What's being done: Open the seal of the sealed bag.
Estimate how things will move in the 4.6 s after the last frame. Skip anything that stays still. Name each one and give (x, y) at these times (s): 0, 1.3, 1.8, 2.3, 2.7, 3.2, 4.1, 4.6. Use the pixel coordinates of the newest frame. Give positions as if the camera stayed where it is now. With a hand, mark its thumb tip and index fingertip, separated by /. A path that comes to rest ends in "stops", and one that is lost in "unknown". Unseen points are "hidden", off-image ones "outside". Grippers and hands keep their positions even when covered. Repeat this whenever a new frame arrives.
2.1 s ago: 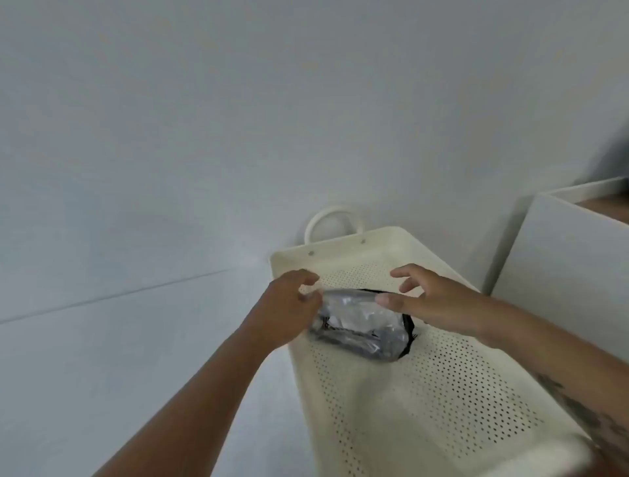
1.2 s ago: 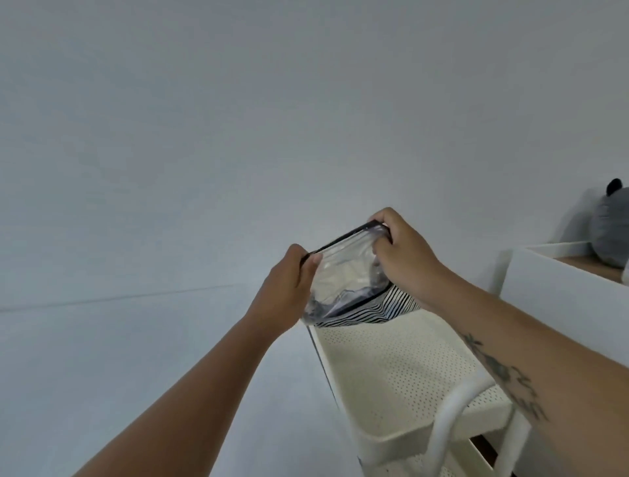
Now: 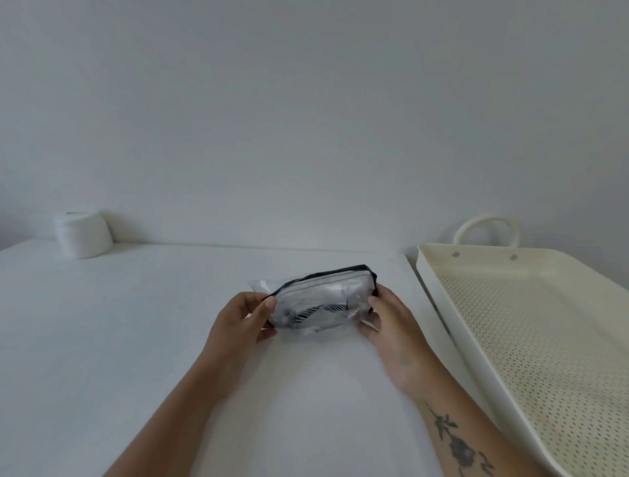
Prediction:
clear zip bag with black stripes and white contents: (320, 302) (301, 307) (315, 301) (309, 296) (308, 302) (313, 297) (299, 300) (309, 298)
left hand: (274, 299)/(277, 302) (252, 298)/(241, 305) (276, 311)/(268, 294) (263, 286)/(265, 277) (256, 294)/(262, 291) (310, 334)/(289, 272) (305, 329)/(302, 322) (289, 308)/(296, 308)
right hand: (367, 300)/(352, 287) (341, 311)/(344, 310) (356, 306)/(358, 302) (350, 300)/(348, 288) (361, 308)/(354, 302) (360, 310)/(352, 299) (330, 321)/(327, 312) (338, 332)/(343, 286)

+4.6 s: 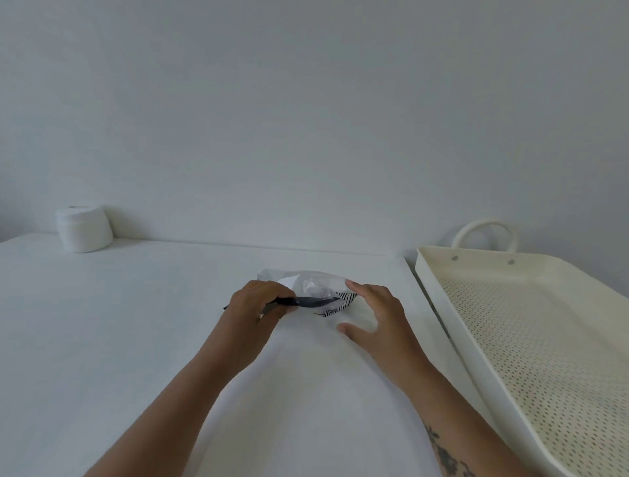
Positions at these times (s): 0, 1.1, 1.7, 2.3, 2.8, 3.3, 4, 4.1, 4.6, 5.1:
left hand: (289, 304)/(297, 304) (305, 314)/(299, 287) (290, 297)/(299, 304) (308, 317)/(307, 319) (312, 322)/(312, 324) (312, 324)/(311, 326) (314, 325)/(310, 329) (313, 325)/(311, 329) (314, 324)/(314, 324) (313, 324)/(309, 331)
right hand: (337, 329)/(343, 283) (336, 309)/(331, 308) (315, 319)/(325, 300) (318, 312)/(316, 311) (316, 316)/(314, 319) stops

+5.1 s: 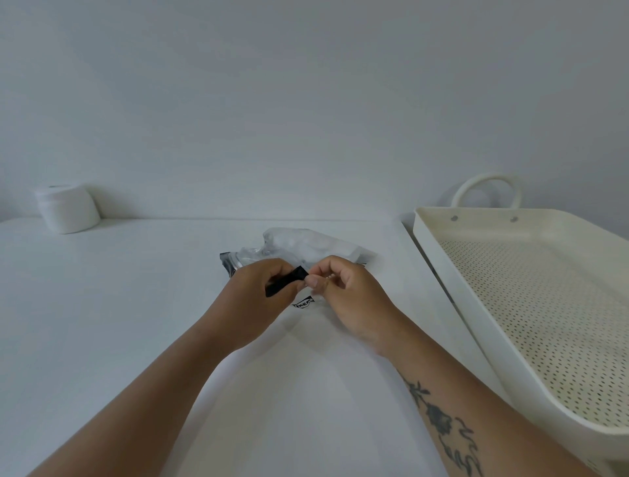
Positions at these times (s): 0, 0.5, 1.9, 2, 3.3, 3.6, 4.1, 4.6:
left hand: (302, 284)/(298, 292) (296, 283)/(298, 280) (294, 290)/(301, 283) (291, 289)/(296, 282) (288, 289)/(289, 290) (295, 290)/(297, 291) (290, 286)/(291, 286) (282, 285)/(286, 282)
right hand: (305, 275)/(303, 281) (303, 269)/(305, 268) (327, 273)/(324, 281) (329, 274)/(327, 281) (340, 276)/(337, 267) (330, 274)/(326, 282) (342, 269)/(337, 276) (314, 282)/(312, 272)

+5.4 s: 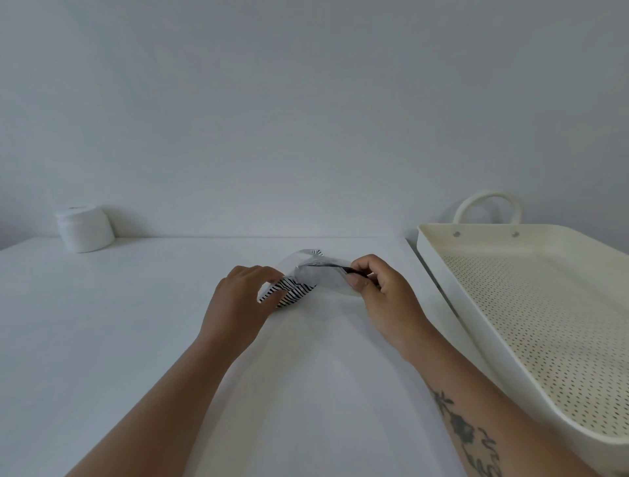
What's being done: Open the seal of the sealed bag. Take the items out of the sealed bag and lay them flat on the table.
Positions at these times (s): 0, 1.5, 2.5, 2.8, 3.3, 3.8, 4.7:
clear zip bag with black stripes and white contents: (311, 279) (304, 288) (305, 290) (306, 288) (306, 285) (306, 286) (309, 305)
left hand: (282, 288)/(283, 277) (292, 278)/(290, 299) (306, 288)/(307, 293) (301, 286)/(301, 290) (306, 292)/(300, 301) (305, 299)/(304, 303) (294, 314)/(295, 297)
right hand: (350, 274)/(348, 279) (338, 289)/(336, 302) (328, 288)/(333, 301) (328, 295)/(333, 302) (329, 300)/(332, 301) (320, 308)/(323, 306) (370, 293)/(359, 301)

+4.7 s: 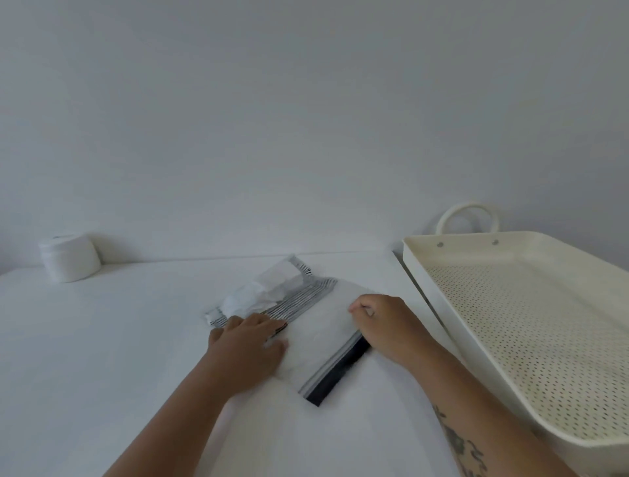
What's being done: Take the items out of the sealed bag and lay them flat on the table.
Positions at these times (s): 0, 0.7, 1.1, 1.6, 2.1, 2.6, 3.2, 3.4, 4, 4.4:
clear zip bag with black stripes and white contents: (300, 325) (321, 348) (331, 354) (324, 355) (328, 352) (331, 347) (325, 344) (327, 345) (328, 353) (326, 355)
left hand: (285, 335)/(286, 317) (299, 329)/(290, 314) (290, 327)/(289, 303) (296, 330)/(290, 306) (286, 332)/(287, 306) (283, 337)/(281, 310) (277, 335)/(277, 312) (293, 332)/(300, 301) (319, 340)/(297, 309) (304, 334)/(292, 306)
right hand: (358, 310)/(348, 318) (334, 321)/(338, 293) (299, 317)/(300, 295) (321, 314)/(328, 290) (296, 316)/(288, 298) (358, 302)/(366, 283) (337, 331)/(344, 302) (352, 332)/(363, 304) (367, 344)/(377, 324) (307, 311)/(306, 289)

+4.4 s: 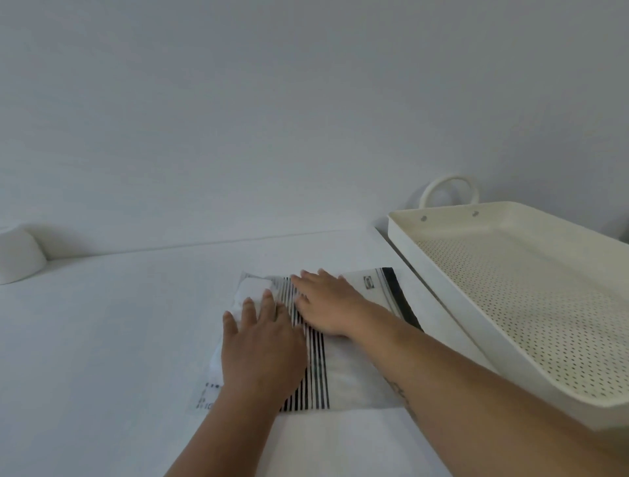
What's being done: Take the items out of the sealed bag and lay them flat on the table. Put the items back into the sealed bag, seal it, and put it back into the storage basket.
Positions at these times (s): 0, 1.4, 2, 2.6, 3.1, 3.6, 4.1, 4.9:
clear zip bag with black stripes and white contents: (320, 339) (310, 355) (325, 343) (326, 345) (333, 332) (345, 300) (564, 205) (530, 189)
left hand: (297, 320)/(280, 290) (310, 339)/(291, 305) (348, 354)/(333, 327) (330, 422)/(329, 405) (319, 357)/(316, 368) (313, 146)/(305, 159) (538, 35)/(536, 37) (522, 108)/(526, 113)
right hand: (296, 295)/(292, 272) (329, 325)/(327, 294) (350, 356)/(343, 322) (380, 391)/(371, 393) (386, 348)/(376, 359) (408, 154)/(390, 160) outside/(619, 49) (573, 113)/(567, 117)

